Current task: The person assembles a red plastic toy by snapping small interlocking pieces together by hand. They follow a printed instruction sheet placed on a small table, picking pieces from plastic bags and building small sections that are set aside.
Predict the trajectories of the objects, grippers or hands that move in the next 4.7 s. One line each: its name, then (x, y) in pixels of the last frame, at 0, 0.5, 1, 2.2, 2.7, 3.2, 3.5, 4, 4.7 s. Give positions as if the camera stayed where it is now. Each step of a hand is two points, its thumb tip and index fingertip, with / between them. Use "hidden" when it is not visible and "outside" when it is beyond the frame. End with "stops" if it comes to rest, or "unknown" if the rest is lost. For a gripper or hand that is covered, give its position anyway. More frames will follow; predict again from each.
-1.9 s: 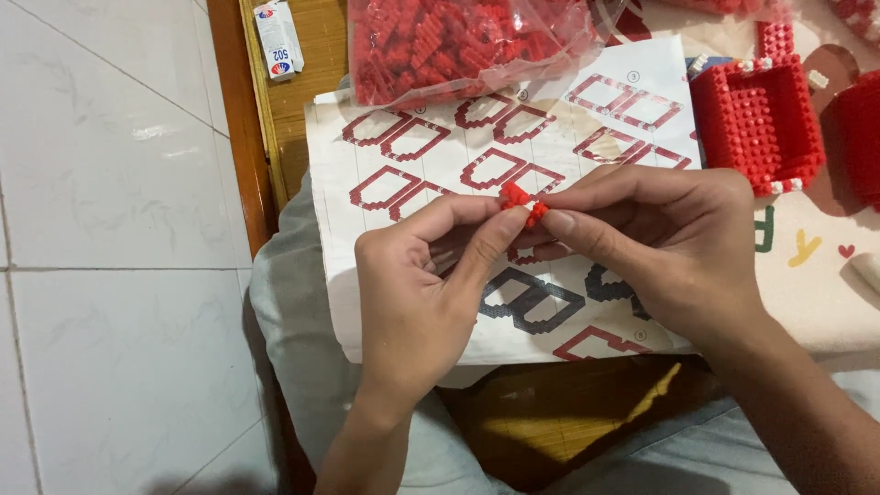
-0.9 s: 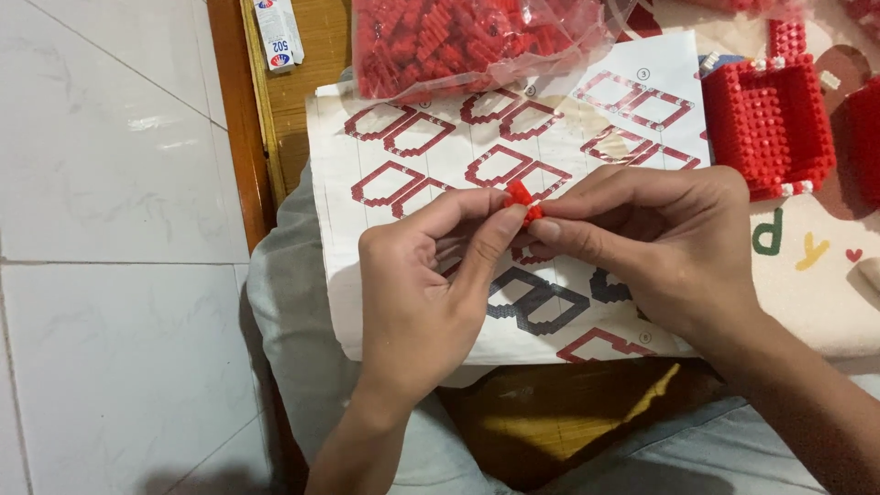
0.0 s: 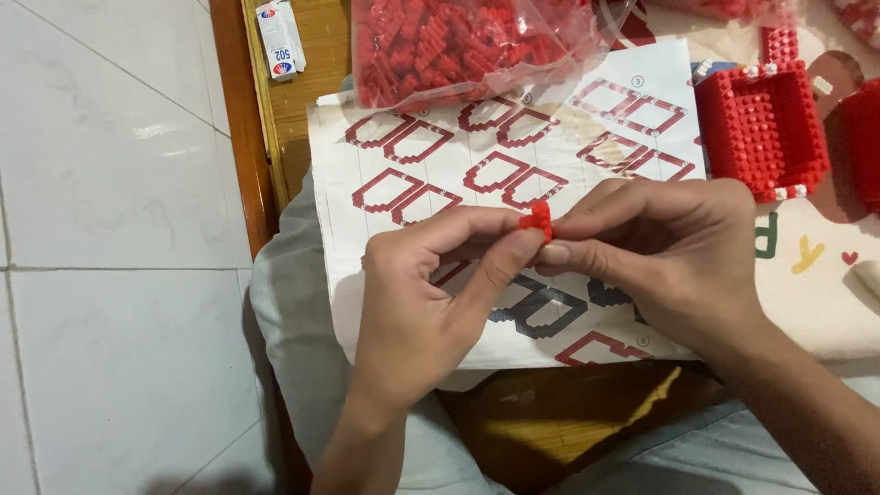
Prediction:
small red and white brick assembly: (538, 220) (532, 236) (531, 239) (555, 262) (565, 253) (561, 235) (556, 239) (550, 229) (726, 302)
left hand: (529, 239)/(534, 232) (534, 252)/(526, 244) (535, 251)/(530, 250) (561, 285)/(535, 276) (567, 274)/(543, 267) (565, 258)/(543, 252) (562, 263)/(539, 276) (562, 245)/(550, 268) (723, 320)/(672, 322)
right hand: (545, 261)/(557, 229) (535, 279)/(548, 248) (529, 280)/(539, 248) (648, 421)/(673, 429) unknown

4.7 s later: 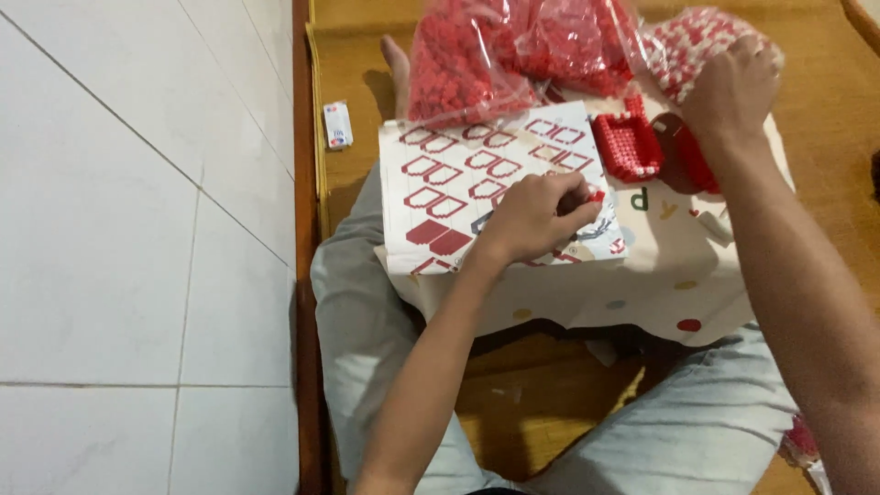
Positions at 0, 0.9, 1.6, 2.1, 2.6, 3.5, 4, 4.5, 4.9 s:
small red and white brick assembly: (595, 197) (593, 184) (582, 166) (585, 174) (563, 149) (583, 173) (586, 179) stops
tiny red brick: hidden hidden (604, 161) (602, 168) (576, 183) (594, 174) (595, 177) hidden hidden
left hand: (595, 205)/(575, 217) (597, 197)/(584, 208) (586, 179)/(590, 162) (591, 185)/(593, 170) (566, 157)/(565, 145) (590, 184)/(590, 169) (593, 190)/(591, 174) stops
right hand: (699, 84)/(717, 86) (700, 94)/(707, 89) (597, 172)/(602, 153) (598, 174)/(598, 160) (579, 178)/(581, 165) (595, 177)/(595, 166) stops

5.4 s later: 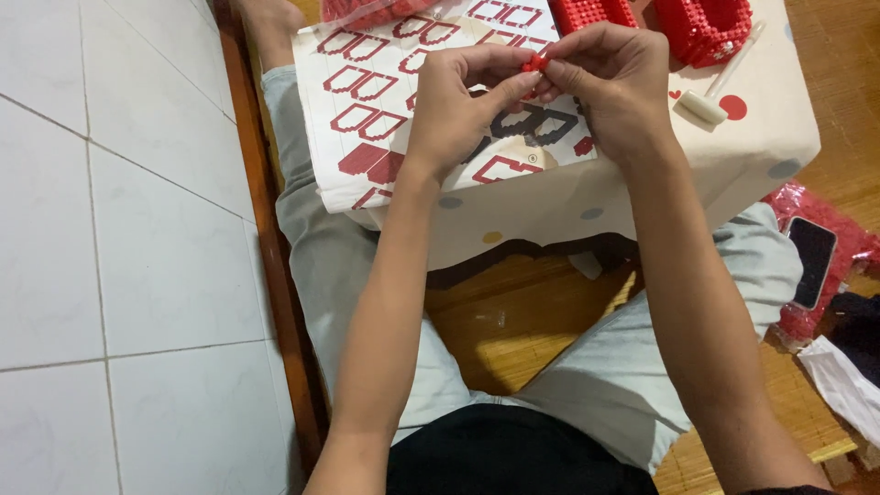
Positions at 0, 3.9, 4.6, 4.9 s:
small red and white brick assembly: (533, 66) (504, 42) (521, 59) (524, 59)
left hand: (539, 78)/(538, 60) (520, 63)/(509, 23) (528, 71)/(529, 43) (534, 79)/(533, 55)
right hand: (542, 63)/(545, 55) outside (560, 66)/(554, 51) (552, 74)/(548, 59)

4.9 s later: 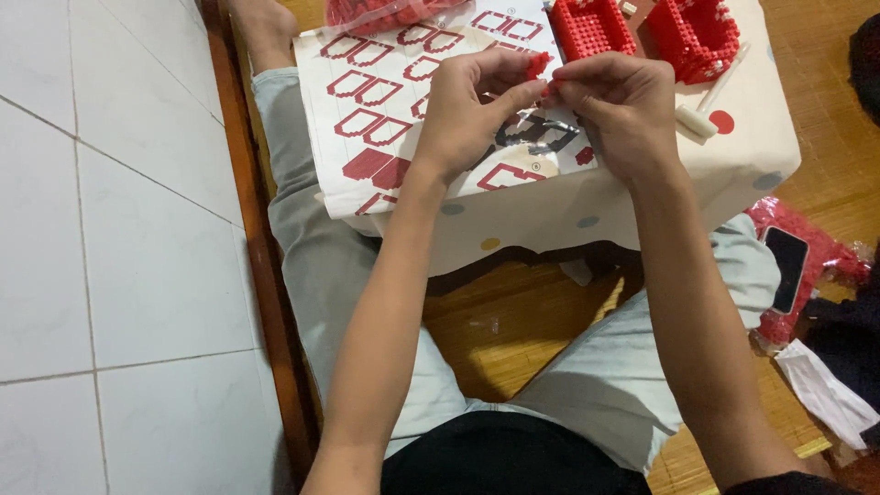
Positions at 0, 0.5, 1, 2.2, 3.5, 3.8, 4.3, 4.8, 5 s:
small red and white brick assembly: (538, 67) (539, 70) (535, 68) (540, 72) (540, 75) (540, 76) (539, 79) (538, 88) (537, 91)
tiny red brick: (554, 85) (556, 88) (552, 91) (549, 94) (549, 99) (547, 100) (546, 103) stops
left hand: (547, 87)/(545, 64) (550, 87)/(546, 66) (543, 84)/(539, 62) (549, 83)/(545, 64) (549, 87)/(544, 72) (548, 89)/(546, 72) (547, 91)/(545, 75) (544, 94)/(534, 97) (541, 96)/(530, 100)
right hand: (562, 83)/(559, 69) (557, 86)/(556, 76) (549, 93)/(552, 79) (551, 93)/(550, 79) (551, 94)/(554, 90) (550, 97)/(550, 90) (546, 98)/(548, 95) (543, 106)/(557, 96) (543, 106)/(552, 100)

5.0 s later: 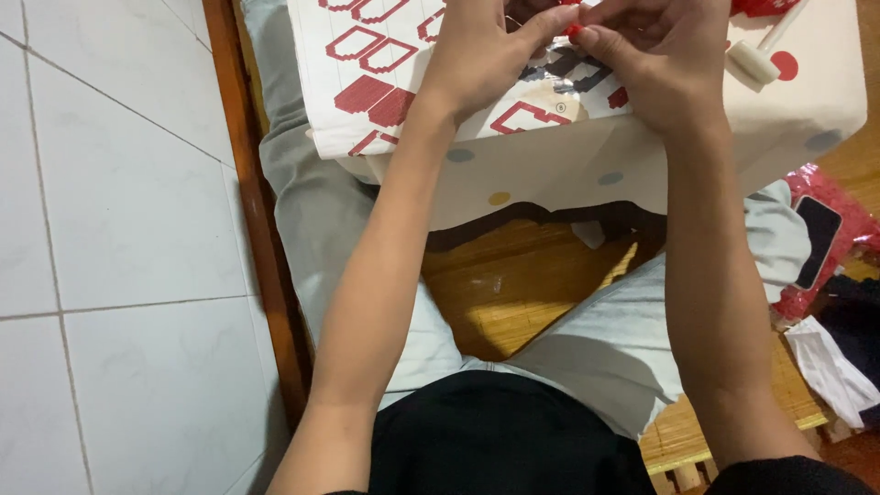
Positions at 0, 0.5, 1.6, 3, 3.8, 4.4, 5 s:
small red and white brick assembly: (571, 7) (569, 22) (566, 27) (597, 21) (594, 26) (591, 29) (603, 48)
left hand: (575, 11)/(561, 17) (569, 7)/(538, 39) (564, 13)/(540, 34) (602, 33)/(596, 33) (597, 36)/(595, 34) (597, 32)/(597, 33) (602, 51)/(590, 59)
right hand: (574, 29)/(587, 21) (566, 28)/(588, 15) (565, 26)/(588, 16) (614, 21)/(604, 20) (611, 27)/(603, 22) (603, 18)/(603, 22) (605, 12)/(612, 22)

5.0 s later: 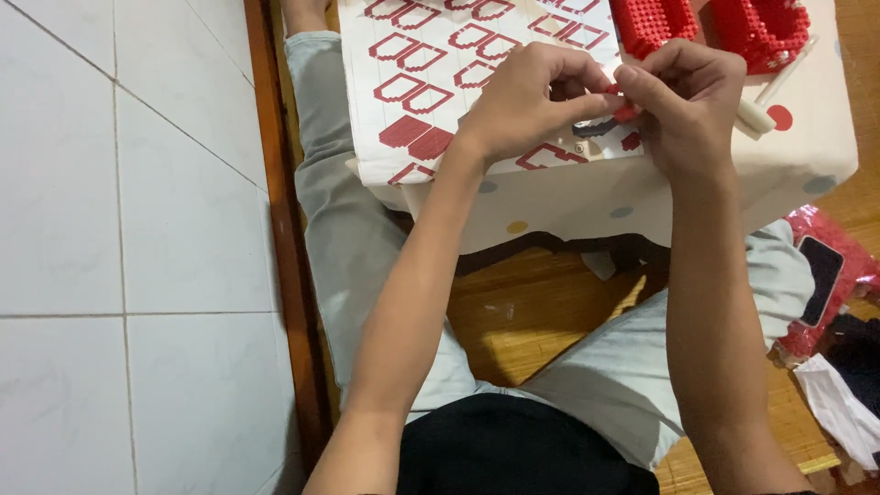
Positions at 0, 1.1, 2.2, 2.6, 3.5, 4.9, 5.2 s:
small red and white brick assembly: (620, 100) (616, 101) (614, 83) (615, 81) (609, 71) (601, 26) (597, 29)
left hand: (620, 103)/(609, 110) (611, 104)/(607, 108) (601, 64)/(596, 78) (597, 53)/(599, 48) (599, 46)/(598, 23) (603, 32)/(599, 24) (600, 37)/(596, 13)
right hand: (622, 71)/(627, 79) (614, 73)/(622, 85) (629, 93)/(630, 106) (638, 103)/(628, 105) (640, 102)/(634, 106) unknown

